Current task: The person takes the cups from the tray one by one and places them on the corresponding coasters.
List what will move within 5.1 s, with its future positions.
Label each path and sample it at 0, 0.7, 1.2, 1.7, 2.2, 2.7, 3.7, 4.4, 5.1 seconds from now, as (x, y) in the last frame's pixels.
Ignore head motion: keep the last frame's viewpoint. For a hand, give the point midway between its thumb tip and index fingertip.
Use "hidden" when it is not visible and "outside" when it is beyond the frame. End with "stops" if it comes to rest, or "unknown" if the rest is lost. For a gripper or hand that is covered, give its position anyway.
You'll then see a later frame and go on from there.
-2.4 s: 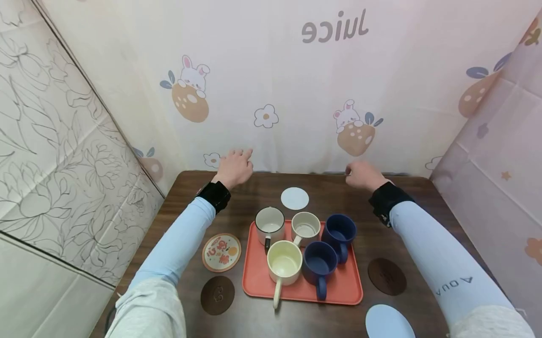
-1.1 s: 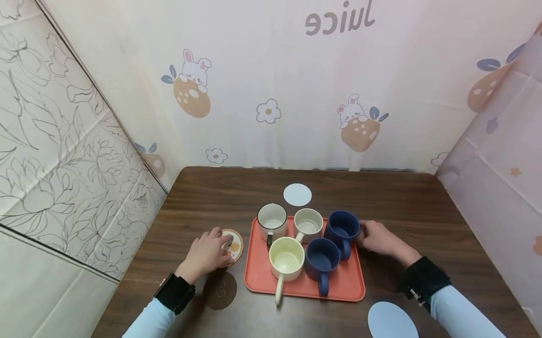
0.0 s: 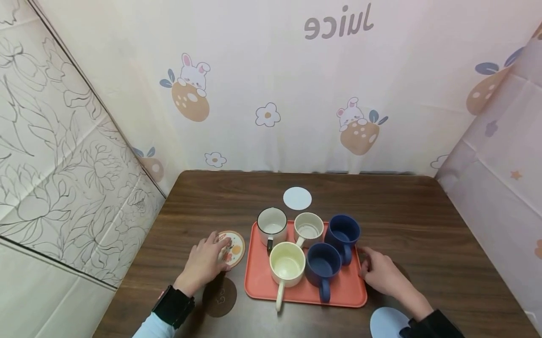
cream coaster with red pattern: (228, 249) (227, 245) (228, 244) (230, 236) (230, 233) (231, 230) (235, 219) (240, 213) (246, 206)
left hand: (238, 258) (236, 261) (233, 258) (236, 249) (238, 247) (240, 242) (243, 231) (248, 225) (255, 217)

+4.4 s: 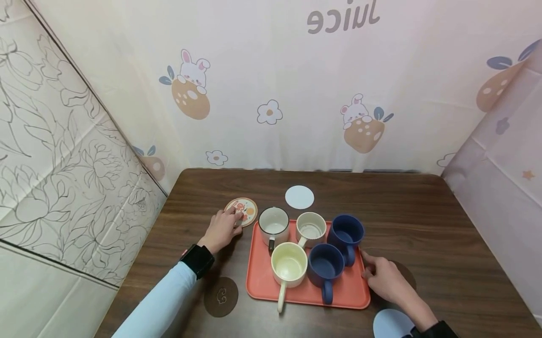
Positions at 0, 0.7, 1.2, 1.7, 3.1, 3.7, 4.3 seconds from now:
cream coaster with red pattern: (241, 212) (247, 205) (251, 202) (253, 199) stops
left hand: (250, 224) (257, 217) (261, 213) (263, 210) (267, 207) (267, 206) (260, 215)

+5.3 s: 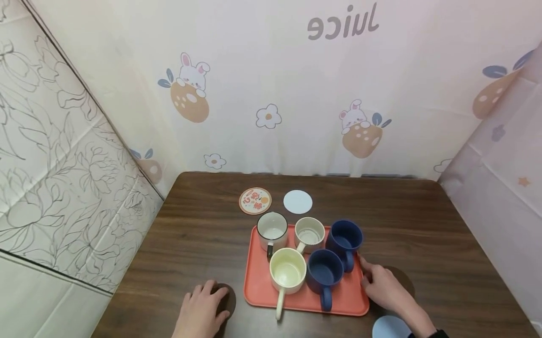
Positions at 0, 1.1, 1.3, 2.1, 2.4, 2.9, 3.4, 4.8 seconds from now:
dark brown round coaster: (218, 302) (219, 291) (218, 290) (217, 282) (217, 277) (219, 265) (220, 258) (222, 227)
left hand: (236, 308) (239, 305) (241, 307) (238, 303) (235, 300) (237, 290) (238, 280) (236, 245)

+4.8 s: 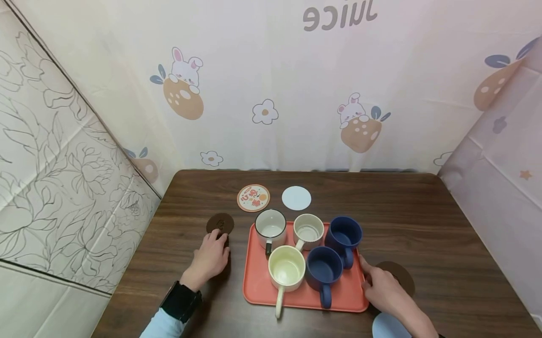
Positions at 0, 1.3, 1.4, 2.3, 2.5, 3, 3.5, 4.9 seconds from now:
dark brown round coaster: (220, 225) (218, 202) stops
dark brown round coaster: (395, 280) (395, 280) (395, 280) (395, 280) (395, 280) (393, 279) (390, 274) (385, 264)
left hand: (235, 243) (231, 217) (231, 217) (233, 215) (233, 214) (244, 251) (256, 274) (255, 275)
right hand: (371, 272) (371, 272) (370, 271) (370, 272) (371, 273) (393, 281) (393, 280) (397, 283)

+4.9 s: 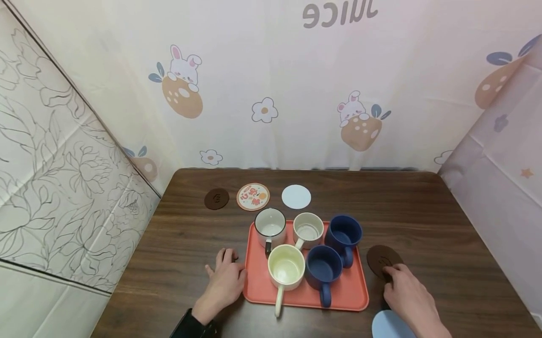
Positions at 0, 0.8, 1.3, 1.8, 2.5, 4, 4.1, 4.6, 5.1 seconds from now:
dark brown round coaster: (385, 263) (382, 254) (377, 240) (368, 225) (358, 212) (334, 197) stops
right hand: (398, 282) (395, 275) (391, 262) (384, 250) (374, 234) (348, 219) (349, 219) (349, 219) (377, 234)

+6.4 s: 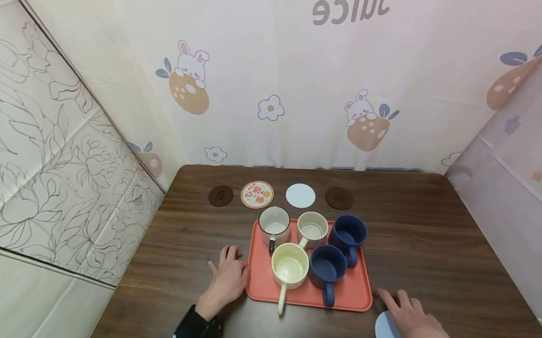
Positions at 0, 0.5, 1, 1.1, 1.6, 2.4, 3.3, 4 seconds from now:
light blue round coaster: (399, 331) (398, 319) (396, 312) (396, 312) (394, 296) (393, 284) (394, 277) (394, 267)
right hand: (392, 329) (388, 321) (398, 321) (398, 320) (398, 307) (402, 298) (404, 289) (405, 280)

